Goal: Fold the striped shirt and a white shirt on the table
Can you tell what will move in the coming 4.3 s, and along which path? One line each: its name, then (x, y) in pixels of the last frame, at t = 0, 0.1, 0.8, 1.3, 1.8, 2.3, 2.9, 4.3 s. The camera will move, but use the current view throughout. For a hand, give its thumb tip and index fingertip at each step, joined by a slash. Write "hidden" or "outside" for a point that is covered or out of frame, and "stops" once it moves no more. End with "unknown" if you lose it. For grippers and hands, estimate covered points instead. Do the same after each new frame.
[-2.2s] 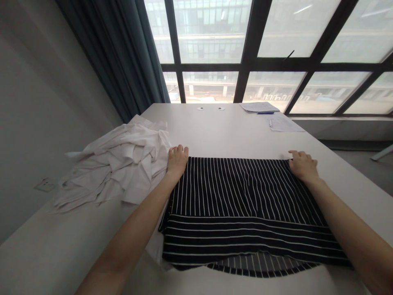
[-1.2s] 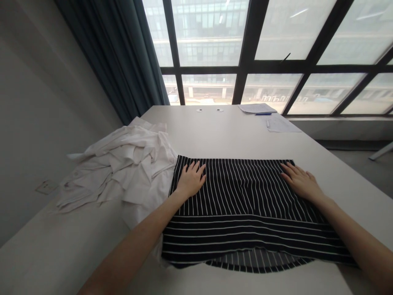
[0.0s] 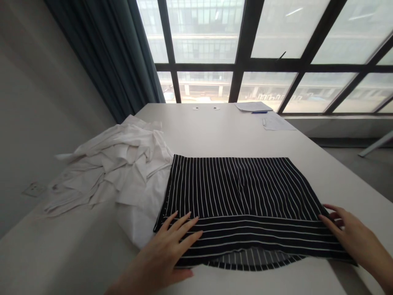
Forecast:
left hand: (186, 262)/(204, 235) (177, 255)/(201, 239) (152, 245)/(183, 230) (159, 261)/(188, 248) (187, 244)/(200, 222) (187, 251)/(202, 231) (230, 244)/(237, 222) (245, 231)/(247, 209)
right hand: (319, 214)/(322, 207) (318, 214)/(323, 209) (321, 217)/(319, 202) (311, 217)/(309, 202) (271, 243)/(254, 227) (285, 243)/(274, 232) (245, 225)/(237, 203) (244, 186)/(236, 178)

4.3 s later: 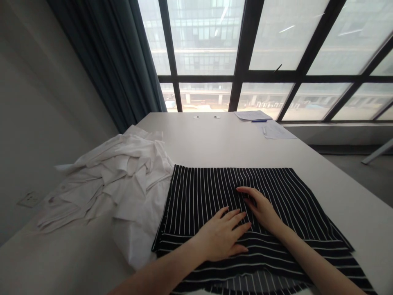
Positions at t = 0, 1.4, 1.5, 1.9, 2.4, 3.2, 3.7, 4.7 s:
left hand: (250, 251)/(251, 225) (245, 247)/(253, 230) (246, 247)/(252, 229) (246, 246)/(253, 227) (246, 247)/(252, 228) (247, 251)/(255, 228) (225, 204)/(228, 186) (227, 183)/(223, 170)
right hand: (247, 198)/(239, 190) (236, 177)/(234, 176) (236, 177)/(234, 176) (241, 175)/(238, 174) (234, 180)/(229, 172) (237, 175)/(235, 164) (246, 182)/(243, 173) (233, 180)/(230, 172)

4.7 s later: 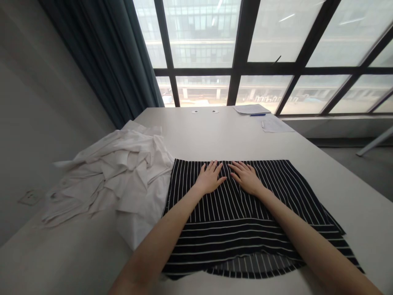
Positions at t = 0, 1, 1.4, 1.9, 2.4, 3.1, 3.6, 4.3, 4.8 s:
left hand: (225, 175)/(221, 163) (223, 178)/(226, 170) (220, 174)/(225, 170) (219, 175)/(225, 171) (219, 173)/(224, 171) (219, 175)/(224, 172) (223, 180)/(226, 170) (224, 178)/(225, 167) (218, 173)/(218, 164)

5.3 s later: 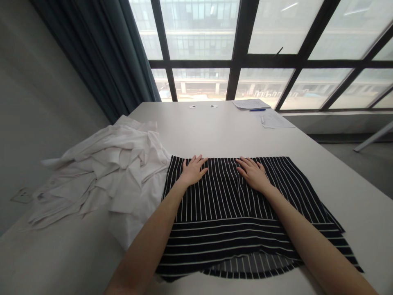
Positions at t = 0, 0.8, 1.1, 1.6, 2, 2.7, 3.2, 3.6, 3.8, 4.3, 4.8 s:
black and white striped shirt: (242, 213) (242, 213) (242, 213) (242, 213) (243, 213) (241, 211) (267, 212) (245, 226) (232, 224) stops
left hand: (207, 168)/(208, 159) (199, 163)/(198, 156) (197, 162)/(196, 156) (197, 162)/(195, 154) (196, 163)/(197, 155) (224, 243)/(237, 221) (238, 244)/(245, 217) (205, 171)/(216, 170) (201, 167)/(214, 170) (213, 202)/(213, 172) (197, 183)/(204, 170)

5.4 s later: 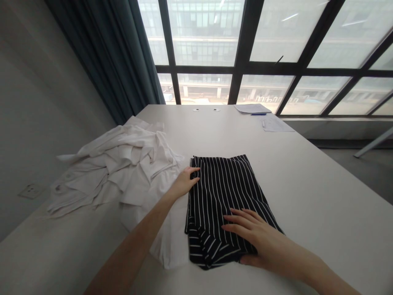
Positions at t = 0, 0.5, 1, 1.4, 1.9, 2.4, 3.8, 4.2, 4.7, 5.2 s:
left hand: (197, 177)/(201, 169) (194, 178)/(198, 167) (199, 196)/(203, 179) (187, 215)/(199, 199) (191, 181)/(199, 177) (189, 162)/(194, 156) (200, 174)/(205, 166) (197, 170)/(203, 165) (191, 167)/(197, 164) (192, 168)/(196, 163)
right hand: (241, 262)/(221, 229) (240, 239)/(229, 235) (265, 243)/(255, 214) (289, 253)/(258, 227) (267, 235)/(259, 233) (248, 224)/(237, 213) (215, 198)/(212, 176) (213, 220)/(206, 199) (216, 225)/(212, 228) (202, 252)/(207, 254)

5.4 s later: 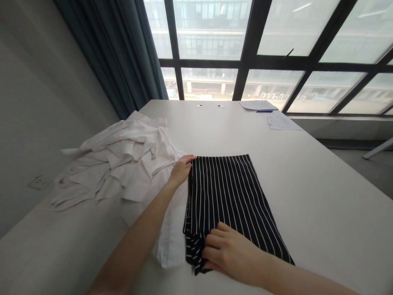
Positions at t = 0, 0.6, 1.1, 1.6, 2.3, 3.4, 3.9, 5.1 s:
left hand: (190, 165)/(198, 159) (192, 164)/(194, 163) (194, 177)/(194, 176) (196, 171)/(195, 174) (194, 171)/(190, 175) (208, 176)/(210, 165) (206, 172)/(207, 162) (193, 161)/(195, 151)
right hand: (202, 268)/(212, 263) (223, 221)/(221, 225) (200, 234)/(190, 224) (213, 217)/(214, 217) (204, 229)/(194, 226) (195, 249)/(187, 230) (198, 259)/(183, 234) (239, 156)/(238, 158)

